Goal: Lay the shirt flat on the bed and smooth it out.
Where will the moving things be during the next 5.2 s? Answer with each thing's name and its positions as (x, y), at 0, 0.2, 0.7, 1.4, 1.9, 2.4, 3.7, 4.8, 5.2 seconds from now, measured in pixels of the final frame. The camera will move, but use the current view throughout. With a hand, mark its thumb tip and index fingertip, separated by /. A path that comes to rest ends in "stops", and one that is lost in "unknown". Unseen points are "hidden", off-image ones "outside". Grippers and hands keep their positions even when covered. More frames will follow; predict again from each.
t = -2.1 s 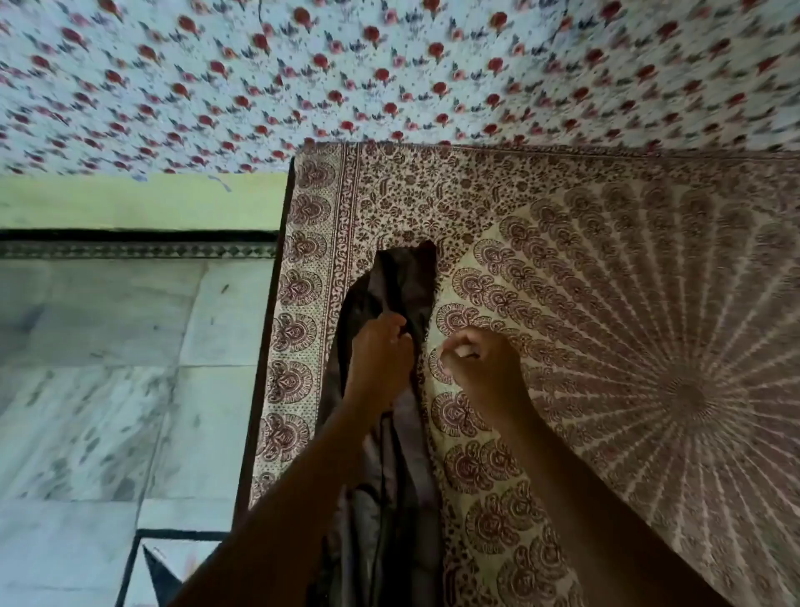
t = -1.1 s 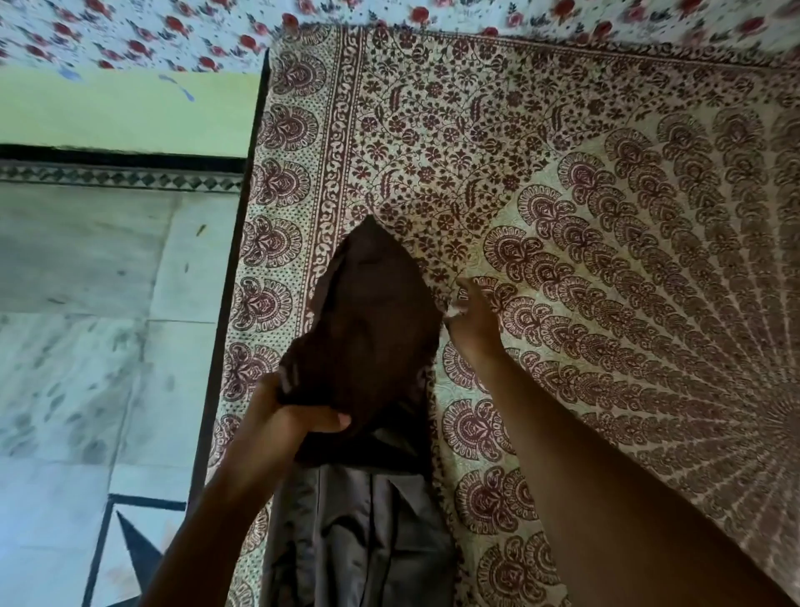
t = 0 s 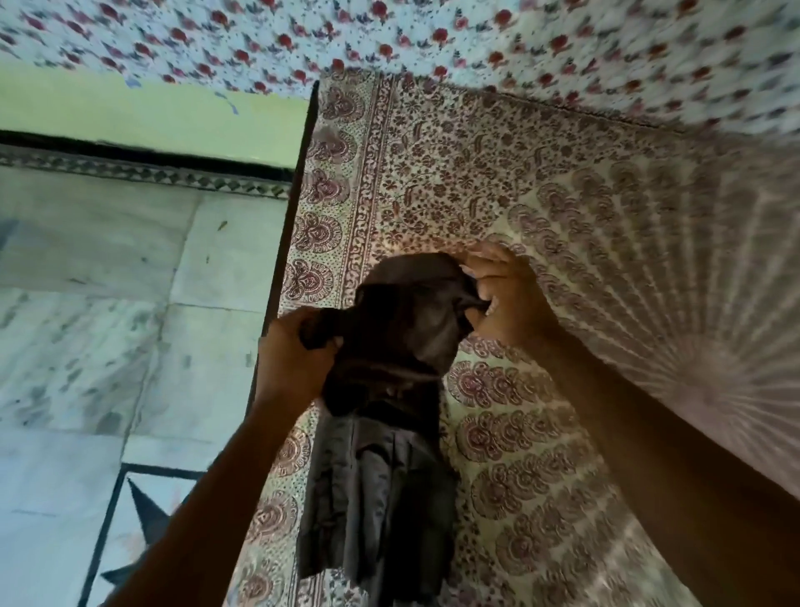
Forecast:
dark brown long-sleeved shirt: (388, 413) (402, 403) (565, 370) outside outside (715, 550) (539, 356) (530, 336) (541, 334)
left hand: (337, 341)/(335, 313) (379, 325)/(373, 309) outside unknown
right hand: (473, 310)/(484, 307) (554, 351)/(585, 362) outside unknown

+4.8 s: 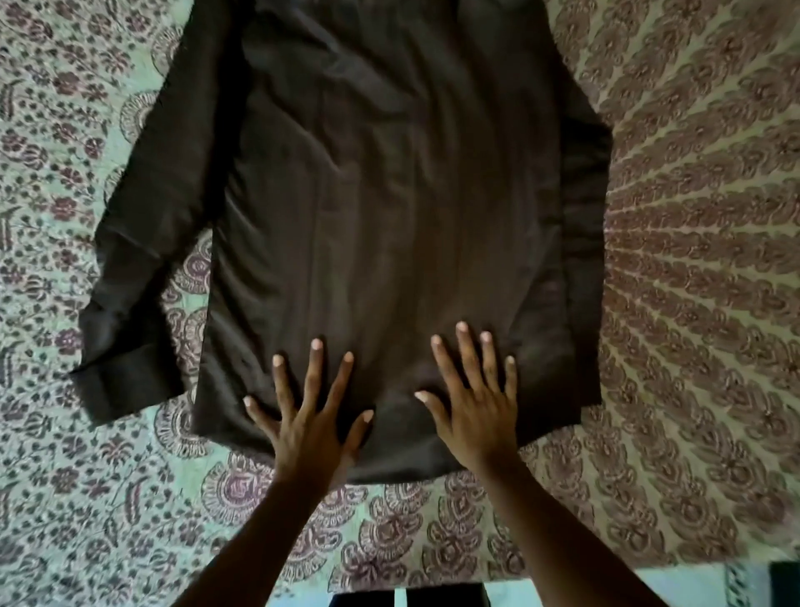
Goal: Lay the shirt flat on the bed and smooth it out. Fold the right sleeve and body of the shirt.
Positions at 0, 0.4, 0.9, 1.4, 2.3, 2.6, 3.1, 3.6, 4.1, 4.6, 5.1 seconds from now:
dark brown long-sleeved shirt: (388, 219) (387, 246) (392, 227) (417, 204) (433, 190) (429, 185) (525, 139) (554, 117) (589, 92) (619, 68) (633, 60)
left hand: (369, 413)/(344, 359) (365, 403)/(347, 356) (442, 438)/(454, 370) (543, 269)/(532, 227) (598, 238)/(590, 221) (585, 225)/(606, 223) (648, 117)/(644, 126) (679, 99)/(673, 93) (693, 98)/(647, 114) (752, 106)/(740, 59) (778, 114)/(772, 74)
right hand: (423, 391)/(445, 340) (444, 403)/(471, 364) (529, 402)/(544, 375) (604, 292)/(606, 295) (698, 266)/(682, 276) (624, 198)/(635, 171) (727, 187)/(712, 186) (704, 206)/(708, 198) outside outside outside

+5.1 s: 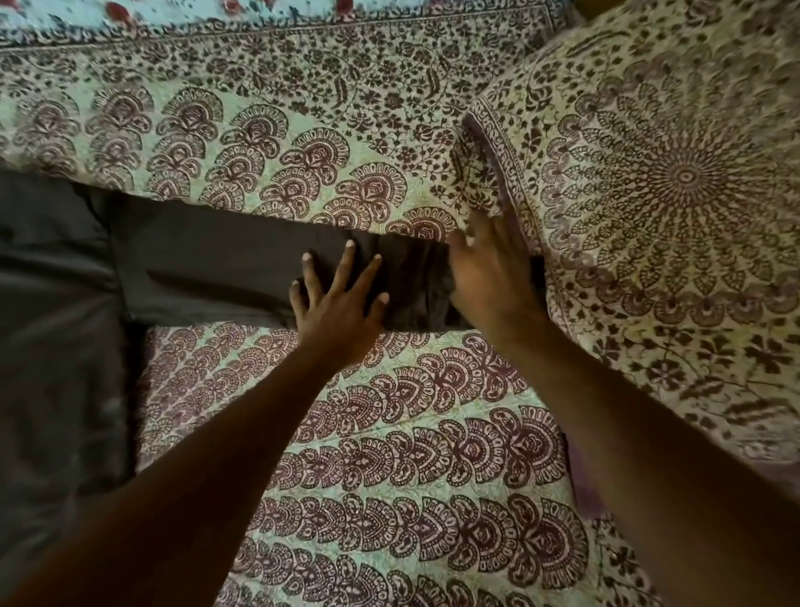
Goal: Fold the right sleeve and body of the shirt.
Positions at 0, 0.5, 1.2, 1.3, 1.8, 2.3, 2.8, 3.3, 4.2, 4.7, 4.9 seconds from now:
dark brown long-sleeved shirt: (81, 313) (74, 313) (77, 318) (86, 315) (37, 314) outside outside (133, 292) (150, 295) (99, 308) (74, 318)
left hand: (387, 294)/(376, 252) (341, 280)/(328, 236) (355, 284)/(340, 239) (366, 292)/(341, 237) (265, 271)/(273, 245) (130, 280)/(128, 249) (165, 282)/(142, 245) (367, 303)/(363, 257) (401, 304)/(400, 257) (332, 291)/(340, 258) (303, 304)/(301, 266)
right hand: (471, 285)/(471, 248) (441, 297)/(472, 262) (431, 288)/(464, 252) (415, 304)/(437, 262) (331, 262)/(357, 222) (300, 259)/(345, 230) (248, 288)/(265, 243) (416, 308)/(430, 263) (447, 309)/(488, 270) (423, 303)/(447, 266) (432, 302)/(464, 272)

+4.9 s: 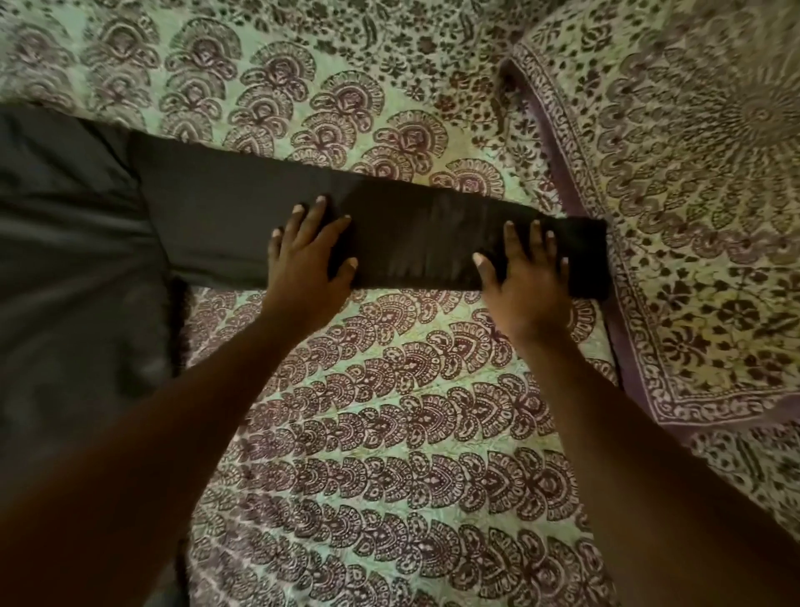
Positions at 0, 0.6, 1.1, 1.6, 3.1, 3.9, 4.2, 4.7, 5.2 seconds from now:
dark brown long-sleeved shirt: (100, 269) outside outside outside outside outside outside outside outside
left hand: (350, 258)/(345, 218) (130, 263)/(144, 235) (84, 334)/(70, 284) (76, 491)/(26, 409) outside outside outside outside outside
right hand: (482, 257)/(512, 226) (250, 228)/(266, 192) (124, 288)/(132, 229) (87, 340)/(96, 271) outside outside outside outside outside

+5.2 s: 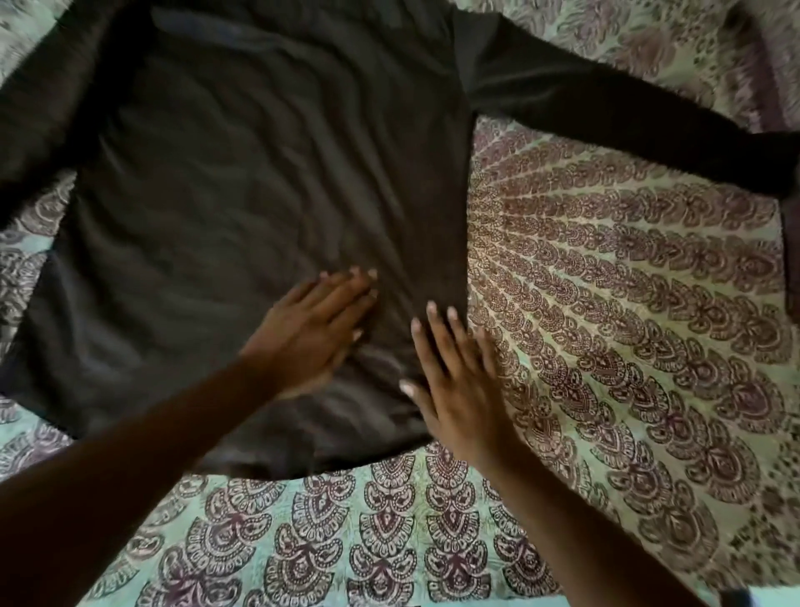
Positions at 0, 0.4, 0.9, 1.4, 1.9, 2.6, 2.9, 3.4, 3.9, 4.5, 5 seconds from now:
dark brown long-sleeved shirt: (275, 207) (275, 217) (262, 222) (269, 230) (260, 223) (261, 243) (261, 243) (252, 243) (253, 216) (260, 199) (278, 182)
left hand: (354, 332)/(367, 291) (398, 375)/(420, 316) (335, 315)/(338, 267) (258, 415)/(249, 351) (257, 349)/(245, 292) (254, 350)/(242, 297) (255, 352)/(243, 300) (352, 516)/(387, 468) (206, 354)/(183, 313) (148, 328)/(138, 290) (150, 260)/(127, 221)
right hand: (406, 377)/(422, 322) (465, 273)/(465, 258) (368, 417)/(360, 357) (344, 284)/(369, 228) (352, 369)/(359, 308) (346, 442)/(352, 367) (361, 462)/(370, 390) (432, 464)/(462, 407) (275, 506)/(259, 442) (230, 486)/(207, 414) (235, 414)/(204, 325)

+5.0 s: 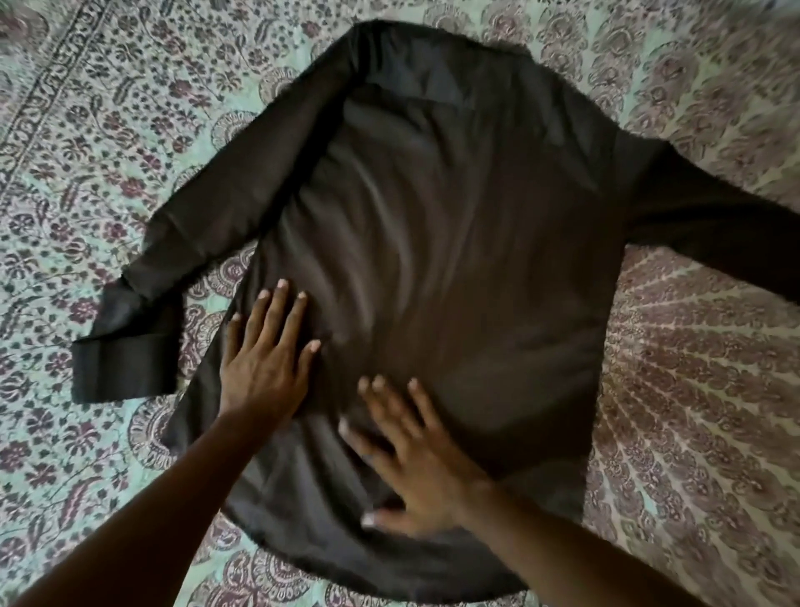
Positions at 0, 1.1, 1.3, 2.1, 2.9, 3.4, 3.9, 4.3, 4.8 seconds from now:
dark brown long-sleeved shirt: (438, 288) (417, 299) (414, 302) (389, 329) (358, 311) (383, 293) (376, 330) (374, 351) (376, 357)
left hand: (312, 341)/(295, 299) (258, 359)/(255, 314) (247, 413)/(253, 360) (231, 396)/(253, 364) (150, 403)/(171, 380) (198, 368)/(221, 340) (205, 454)/(241, 407) (151, 523)/(199, 487) (243, 490)/(270, 416)
right hand: (368, 510)/(351, 414) (300, 481)/(300, 400) (255, 575)/(257, 488) (181, 547)/(219, 467) (183, 443)/(229, 376) (268, 362)/(320, 326) (216, 519)/(254, 460) (284, 519)/(331, 474) (268, 502)/(327, 470)

